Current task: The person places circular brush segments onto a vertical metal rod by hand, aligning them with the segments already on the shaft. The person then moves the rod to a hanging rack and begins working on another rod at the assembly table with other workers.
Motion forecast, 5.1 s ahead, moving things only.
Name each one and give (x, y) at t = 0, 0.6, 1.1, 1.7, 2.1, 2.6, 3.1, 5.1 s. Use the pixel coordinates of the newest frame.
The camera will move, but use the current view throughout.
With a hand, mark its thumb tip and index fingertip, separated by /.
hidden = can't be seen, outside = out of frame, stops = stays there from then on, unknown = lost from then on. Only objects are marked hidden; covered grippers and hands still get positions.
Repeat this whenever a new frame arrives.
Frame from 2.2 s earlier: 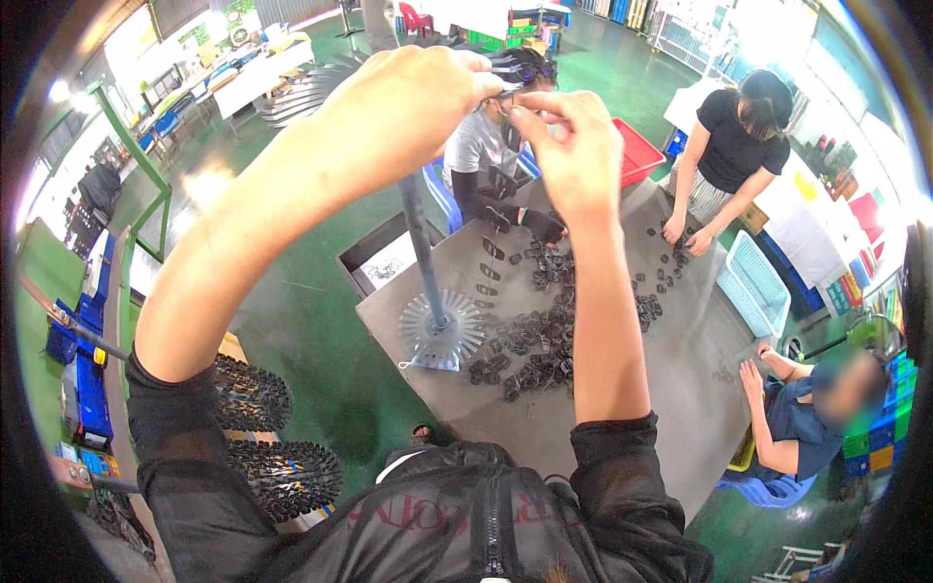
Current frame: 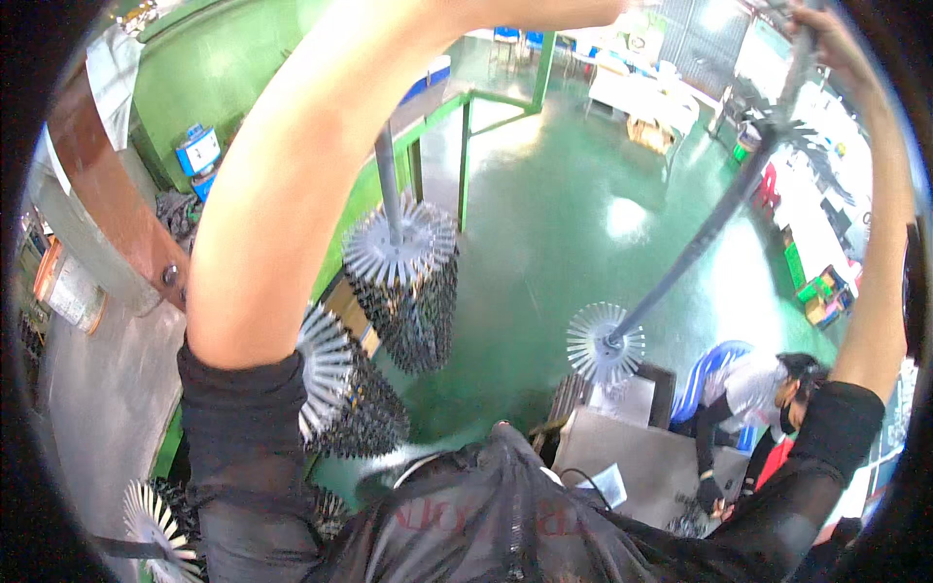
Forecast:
empty metal rod rack with spoked discs: hidden (576, 146) (530, 145) (519, 160) (522, 142) (514, 138) stops
left hand: (689, 18)/(703, 9) outside (434, 44)/(431, 32) (316, 172)/(289, 152) (268, 292)/(236, 252) (256, 380)/(245, 350) (212, 518)/(205, 494) (502, 460)/(530, 447)

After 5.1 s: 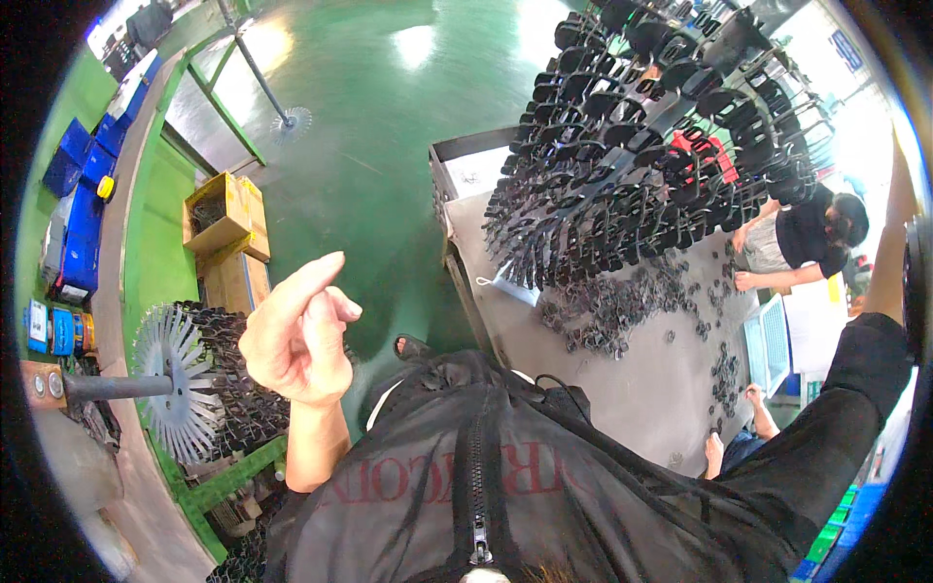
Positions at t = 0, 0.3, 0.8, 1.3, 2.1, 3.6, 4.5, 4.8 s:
metal rod rack loaded with black buckles: hidden hidden (672, 176) (673, 204) (639, 182) hidden hidden (652, 166)
left hand: (313, 293)/(320, 256) (385, 326)/(395, 295) (676, 134)/(752, 43) (772, 218)/(840, 215) (794, 185)/(808, 149) unknown

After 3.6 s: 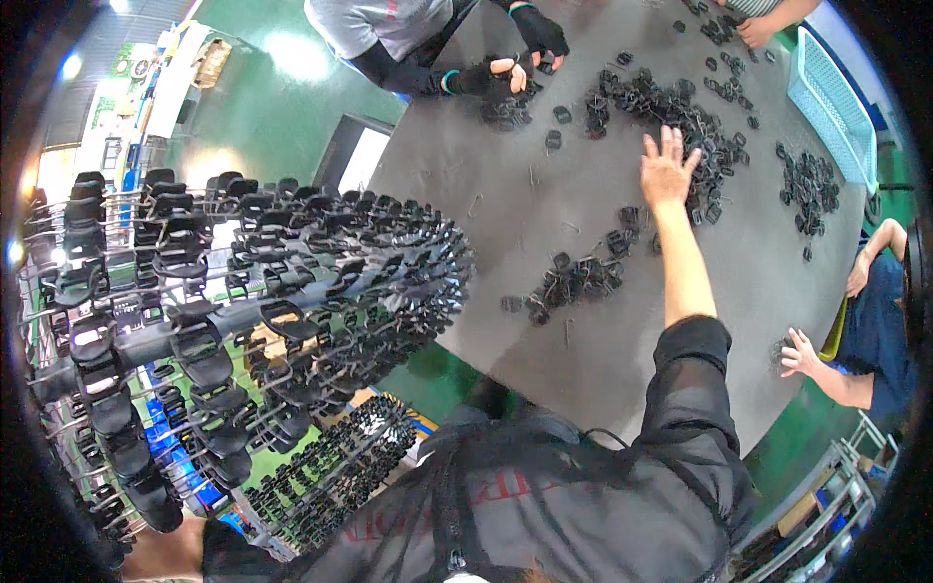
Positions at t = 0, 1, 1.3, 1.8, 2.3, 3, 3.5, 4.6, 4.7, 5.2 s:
metal rod rack loaded with black buckles: hidden hidden (135, 549) (151, 569) (152, 572) outside (145, 579) hidden (130, 556) (131, 560)
string of black buckles: hidden hidden hidden outside outside outside (329, 524) hidden hidden hidden
string of black buckles: hidden hidden hidden hidden hidden hidden hidden (151, 562) (158, 562) (428, 453)
right hand: (645, 156)/(650, 138) (653, 176)/(652, 156) (624, 161)/(626, 115) unknown

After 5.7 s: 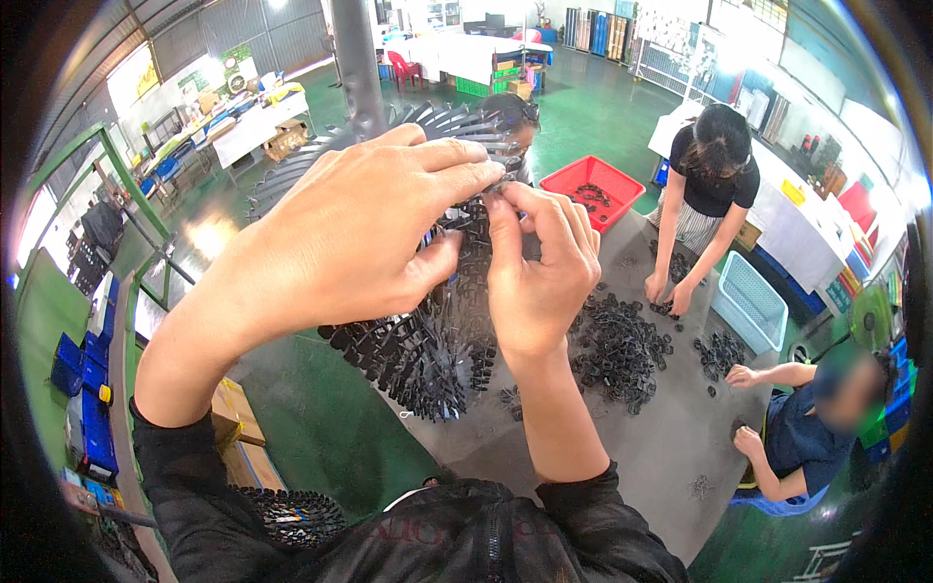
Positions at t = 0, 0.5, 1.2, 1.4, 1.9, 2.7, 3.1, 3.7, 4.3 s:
metal rod rack loaded with black buckles: (408, 270) (418, 278) (416, 275) (423, 276) (413, 276) (396, 283) (388, 287) (382, 283) (397, 302)
string of black buckles: (481, 277) (510, 289) hidden hidden hidden hidden hidden hidden hidden
left hand: (434, 236)/(491, 168) (432, 235)/(508, 188) (394, 242)/(488, 182) (432, 259)/(501, 176) (437, 216)/(494, 174) (391, 210)/(460, 164) (419, 213)/(477, 166) (385, 207)/(462, 162) (445, 232)/(464, 198)
right hand: (491, 202)/(505, 194) (521, 222)/(524, 212) (525, 221)/(541, 210) (508, 215)/(521, 212) (504, 205)/(514, 206) (572, 212)/(584, 194) (483, 201)/(495, 196) (553, 214)/(568, 195) (501, 219)/(504, 211)

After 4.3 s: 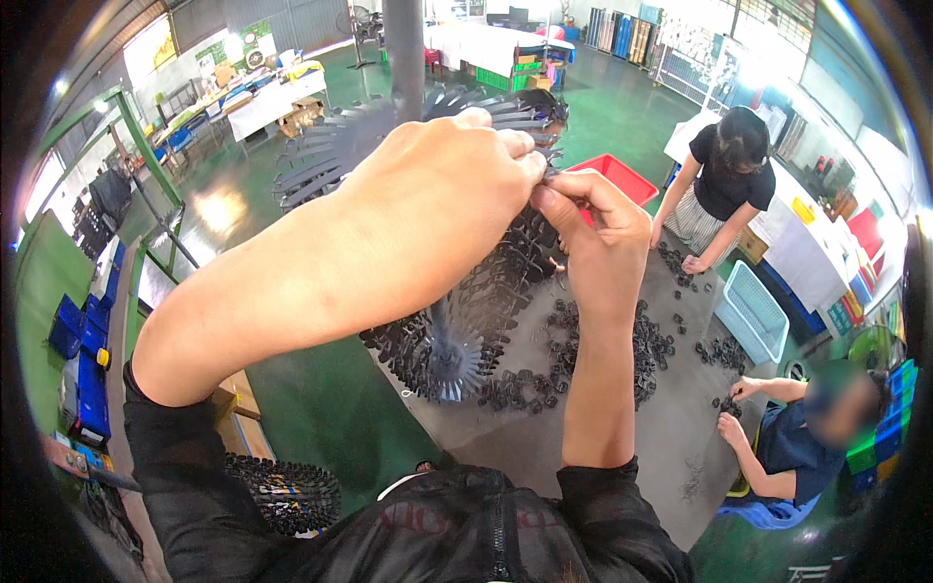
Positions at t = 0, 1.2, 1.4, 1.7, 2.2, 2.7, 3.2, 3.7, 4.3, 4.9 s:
metal rod rack loaded with black buckles: (434, 259) (414, 246) (423, 250) (431, 241) (442, 251) (438, 247) (437, 231) (436, 242) (441, 236) (440, 236)
string of black buckles: hidden (496, 239) (519, 240) (598, 309) hidden hidden hidden hidden hidden hidden
string of black buckles: hidden hidden hidden hidden (524, 251) (565, 304) hidden hidden hidden hidden
string of black buckles: hidden hidden hidden hidden hidden hidden (518, 243) (525, 244) (607, 303) hidden
left hand: (487, 196)/(508, 167) (445, 165)/(491, 138) (446, 162)/(505, 141) (439, 152)/(510, 132) (483, 180)/(530, 144) (459, 156)/(527, 136) (457, 168)/(520, 133) (462, 165)/(522, 143) (456, 152)/(528, 134) (470, 171)/(525, 142)
right hand: (537, 193)/(540, 186) (511, 163)/(517, 156) (554, 183)/(559, 175) (656, 214)/(664, 205) (542, 174)/(551, 172) (643, 224)/(646, 217) (532, 171)/(542, 163) (543, 176)/(546, 167) (677, 218)/(683, 212) (539, 171)/(544, 167)

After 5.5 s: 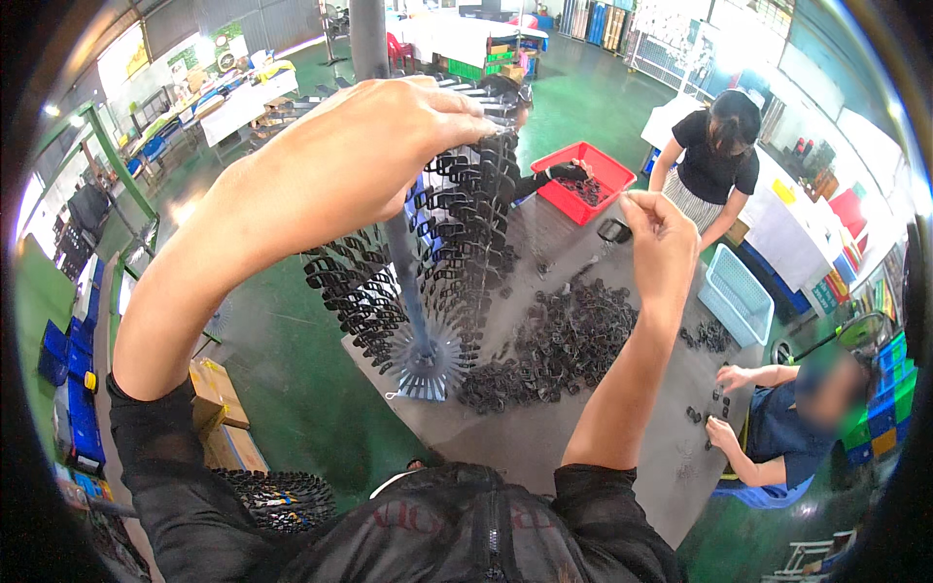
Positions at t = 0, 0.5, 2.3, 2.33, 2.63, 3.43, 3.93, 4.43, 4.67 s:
metal rod rack loaded with black buckles: (402, 245) (379, 251) (399, 238) (394, 236) (402, 248) (395, 250) stops
left hand: (410, 148)/(480, 122) (413, 179)/(465, 126) (405, 138)/(475, 114) (407, 139)/(477, 113) (432, 172)/(490, 119) (403, 163)/(479, 123) (415, 168)/(474, 129) (414, 174)/(481, 124) (428, 168)/(482, 130)
right hand: (625, 203)/(628, 192) (483, 159)/(493, 151) (635, 211)/(644, 201) (628, 205)/(639, 192) (496, 163)/(511, 149) (537, 180)/(548, 159) (518, 170)/(520, 166) (518, 180)/(532, 169) (496, 161)/(507, 156)

